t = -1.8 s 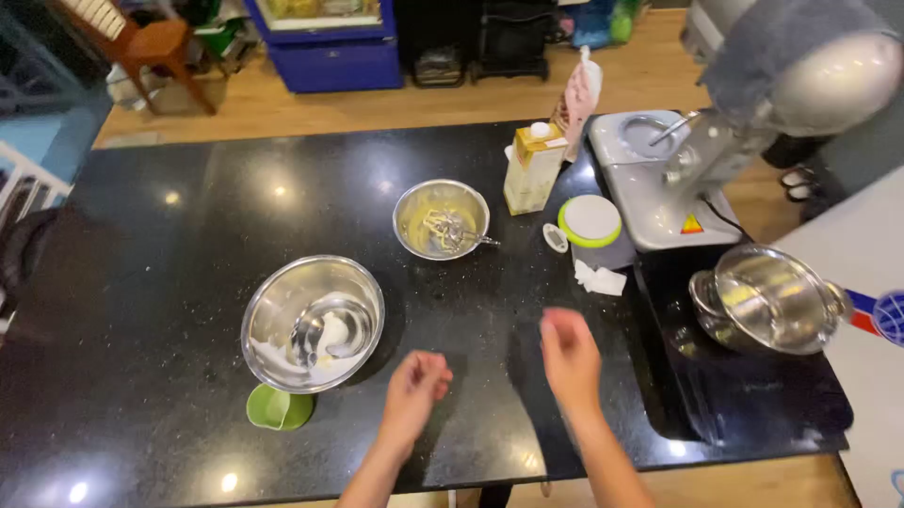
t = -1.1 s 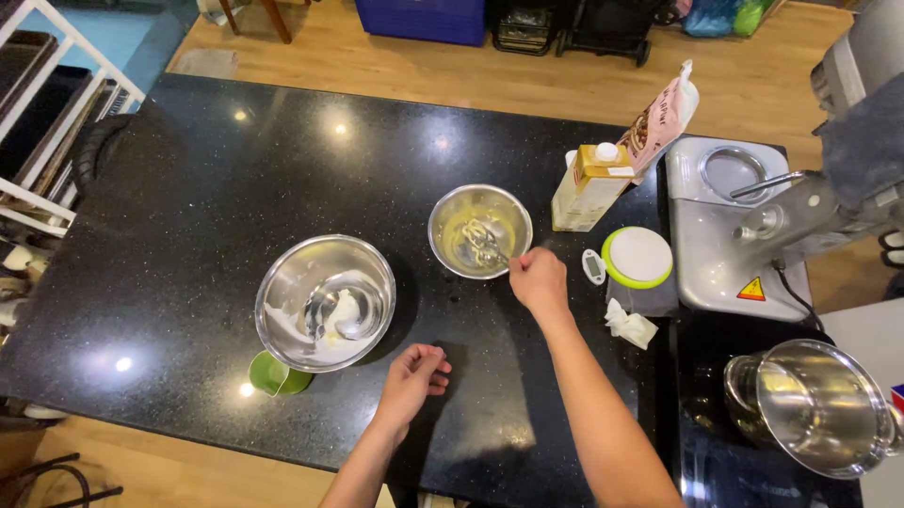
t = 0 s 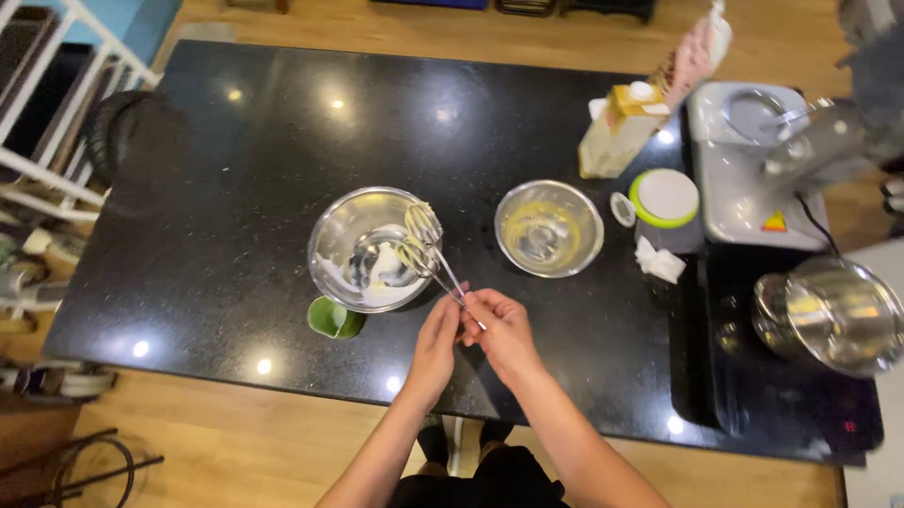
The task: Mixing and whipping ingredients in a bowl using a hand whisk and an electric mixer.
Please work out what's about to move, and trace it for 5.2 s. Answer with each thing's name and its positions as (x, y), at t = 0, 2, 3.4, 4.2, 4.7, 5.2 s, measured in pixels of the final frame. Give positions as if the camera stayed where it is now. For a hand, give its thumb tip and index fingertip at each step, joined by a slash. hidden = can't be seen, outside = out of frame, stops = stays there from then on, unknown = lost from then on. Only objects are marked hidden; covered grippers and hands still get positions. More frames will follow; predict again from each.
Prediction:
pair of metal beaters: (435, 258) (659, 466) (761, 267) (718, 219) (694, 198) (621, 213)
electric hand mixer: hidden (675, 419) (785, 441) (776, 336) (739, 307) (720, 300)
left hand: (448, 306)/(464, 290) (644, 480)/(642, 481) (805, 344)/(802, 341) (776, 269)/(760, 283) (678, 251)/(688, 282) (593, 246)/(613, 235)
right hand: (468, 295)/(461, 300) (683, 401)/(664, 415) outside/(832, 432) (877, 401)/(793, 328) (838, 356)/(764, 312) (819, 335)/(756, 320)

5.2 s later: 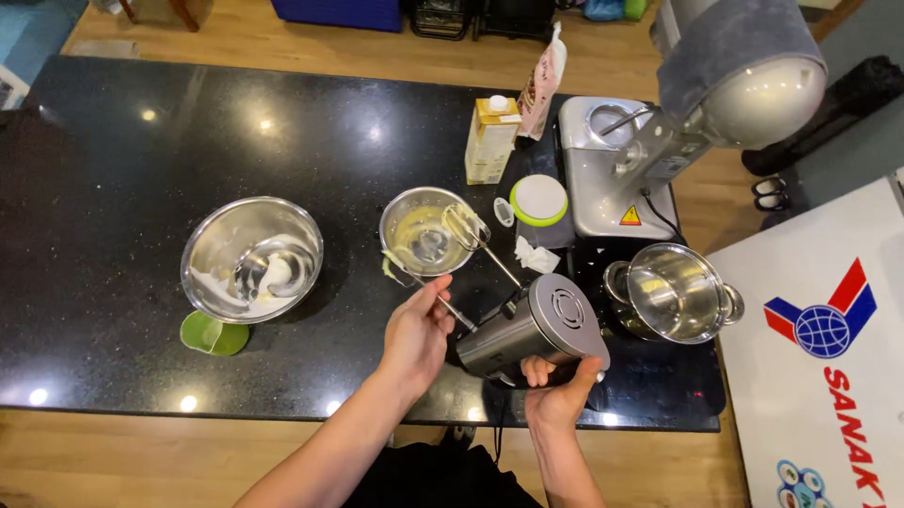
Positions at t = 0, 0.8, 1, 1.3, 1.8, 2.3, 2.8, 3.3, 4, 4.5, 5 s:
pair of metal beaters: (444, 261) (348, 258) (323, 254) (271, 253) (258, 277) (333, 332) (363, 370) (351, 378) (345, 369) (351, 369) (398, 341)
electric hand mixer: (537, 332) (442, 321) (420, 318) (360, 287) (301, 269) (379, 326) (418, 376) (418, 388) (419, 387) (432, 383) (486, 376)
large steel bowl: (251, 260) (251, 260) (251, 260) (251, 260) (284, 258) (348, 325) (376, 343) (378, 344) (377, 345) (371, 338) (359, 337)
left hand: (431, 287)/(449, 278) (367, 282)/(393, 281) (345, 281)/(371, 288) (277, 329)/(289, 313) (214, 301)/(231, 300) (292, 342)/(286, 333) (318, 353)/(314, 354) (318, 354)/(315, 355) (319, 355)/(316, 356) (313, 350)/(309, 352) (291, 338)/(294, 352)
right hand: (602, 359)/(562, 348) (492, 325)/(466, 328) (461, 326)/(446, 323) (393, 293)/(401, 317) (283, 245)/(335, 266) (376, 308)/(417, 325) (422, 362)/(456, 363) (436, 352)/(454, 404) (433, 363)/(454, 402) (456, 361)/(468, 404) (527, 381)/(521, 413)

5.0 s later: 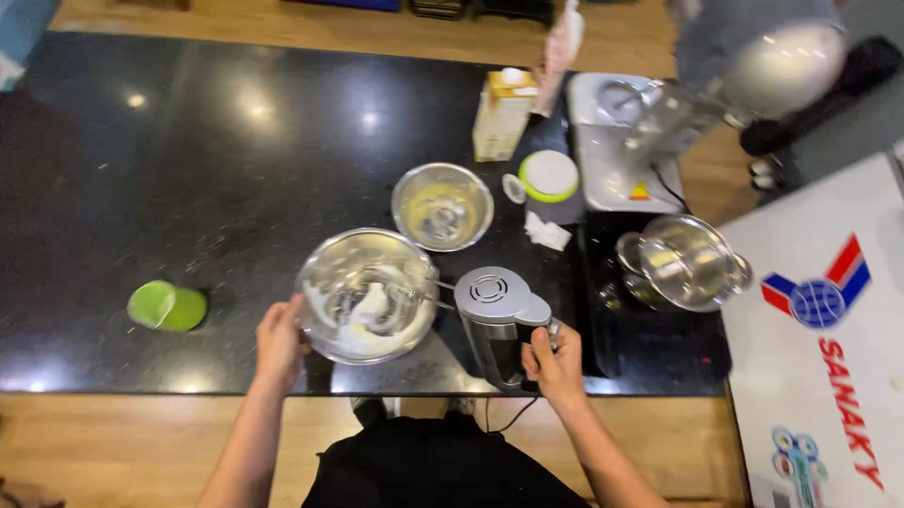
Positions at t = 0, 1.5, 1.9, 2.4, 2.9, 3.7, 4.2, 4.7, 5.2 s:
pair of metal beaters: (410, 289) (528, 218) stops
electric hand mixer: (499, 320) (553, 298) stops
large steel bowl: (367, 295) (235, 180) stops
small steel bowl: (442, 207) (453, 203) (422, 237) (338, 296) (339, 295) (323, 306) (335, 287) (360, 233) (371, 227)
crumpled white tissue: (547, 231) (547, 231) (514, 223) (428, 170) (369, 179) (385, 229) (455, 302) outside hidden
left hand: (300, 296)/(303, 311) (426, 240)/(418, 238) (393, 263)/(388, 263) (299, 350)/(293, 342) (299, 347)/(293, 336) (280, 354)/(275, 345) (288, 330)/(278, 329) (328, 268)/(314, 261) (349, 262)/(335, 259)
right hand: (540, 323)/(533, 356) (496, 303)/(509, 290) (517, 237)/(518, 229) (437, 188)/(431, 172) (393, 197)/(374, 183) (385, 244)/(383, 239) (471, 309)/(466, 300) outside (470, 281)/(473, 290)

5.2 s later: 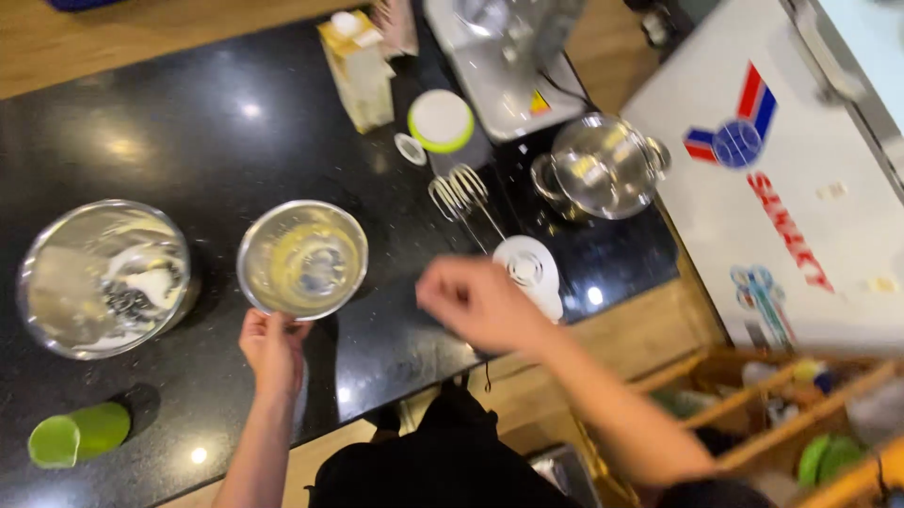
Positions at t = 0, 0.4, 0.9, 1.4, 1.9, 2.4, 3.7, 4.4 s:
small steel bowl: (302, 260) (283, 277) (244, 320) (258, 289) (295, 284) stops
green and white kitchen scale: (439, 123) (432, 133) (349, 205) (334, 329) stops
gold and white cream carton: (359, 73) (359, 73) (359, 73) (359, 73) (359, 73) (359, 73) (260, 253) (309, 227)
white screw cap: (345, 24) (345, 24) (345, 24) (345, 24) (345, 24) (345, 24) (257, 224) (206, 297)
left hand: (292, 310)/(276, 313) (274, 348)/(263, 344) (245, 395)/(232, 392) (252, 344)/(241, 338) (236, 343)/(246, 352) (175, 367)/(203, 362) (211, 285)/(183, 269) (153, 329)/(206, 331)
right hand: (425, 301)/(431, 309) (445, 151)/(433, 104) (381, 222)/(339, 172) (370, 325)/(343, 290) (374, 365)/(340, 324) (400, 304)/(390, 313) (310, 295)/(247, 214) (342, 252)/(280, 198)

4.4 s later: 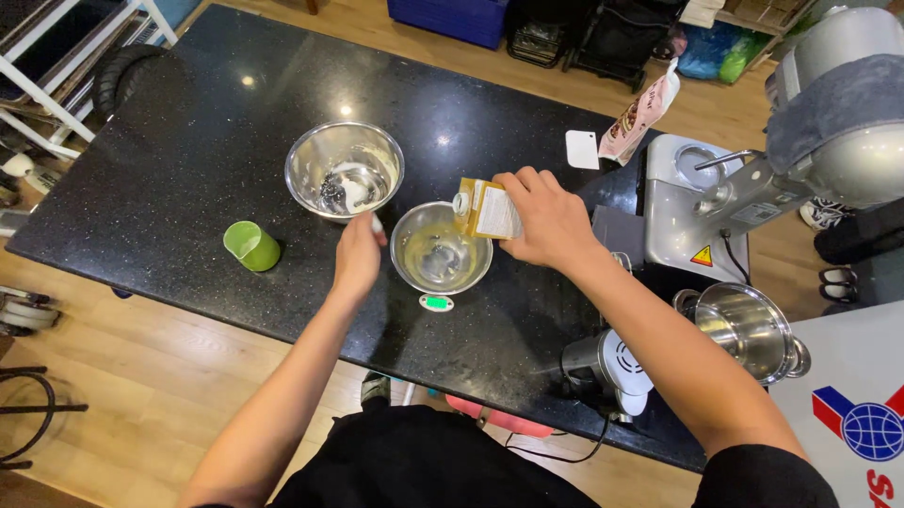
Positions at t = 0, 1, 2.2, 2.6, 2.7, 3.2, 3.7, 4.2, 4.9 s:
gold and white cream carton: (506, 212) (512, 220) (525, 232) stops
white screw cap: (376, 224) (385, 271) (402, 257) (429, 246) (435, 245) (447, 244) stops
left hand: (366, 214)/(384, 238) (375, 261)/(392, 274) (397, 259)/(401, 264) (428, 257)/(417, 246) (433, 258)/(423, 243) (443, 259)/(436, 241) stops
right hand: (508, 244)/(500, 184) (515, 248)/(502, 198) (522, 252)/(489, 225) stops

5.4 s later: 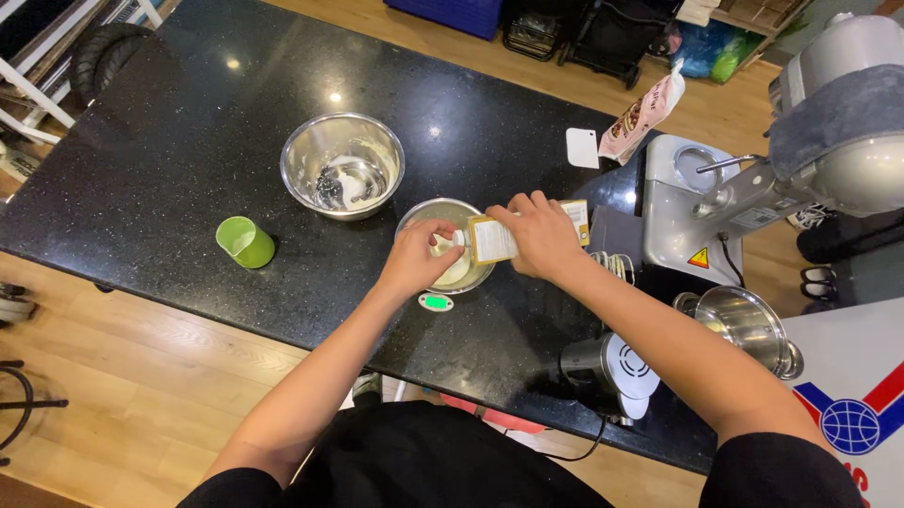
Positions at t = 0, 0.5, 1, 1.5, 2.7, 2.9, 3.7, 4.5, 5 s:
pair of metal beaters: (614, 267) (614, 267) (614, 267) (614, 267) (614, 267) (614, 267) (614, 267) (526, 317) (521, 320)
electric hand mixer: (610, 373) (610, 373) (610, 373) (610, 373) (610, 373) (610, 373) (611, 360) (570, 337) (564, 333)
small steel bowl: (446, 247) (446, 247) (446, 247) (446, 247) (446, 247) (449, 242) (513, 287) (520, 308) (518, 311)
gold and white cream carton: (525, 231) (521, 230) (522, 222) (534, 189) (627, 157) (637, 157) stops
white screw cap: (459, 238) (467, 224) (492, 203) (544, 140) (658, 126) (668, 124) stops
left hand: (458, 255)/(453, 235) (463, 237)/(454, 232) (472, 231)/(470, 209) (484, 190)/(505, 175) (391, 252)/(376, 238) (400, 260)/(391, 259) (472, 302)/(463, 296) (483, 293)/(480, 287) (493, 290)/(490, 282)
right hand: (523, 256)/(497, 218) (514, 257)/(495, 208) (508, 258)/(495, 205) (533, 231)/(492, 187) (611, 168)/(654, 170) (632, 168)/(667, 172) (584, 376)/(620, 374) (574, 320)/(593, 354) (570, 307)/(587, 348)

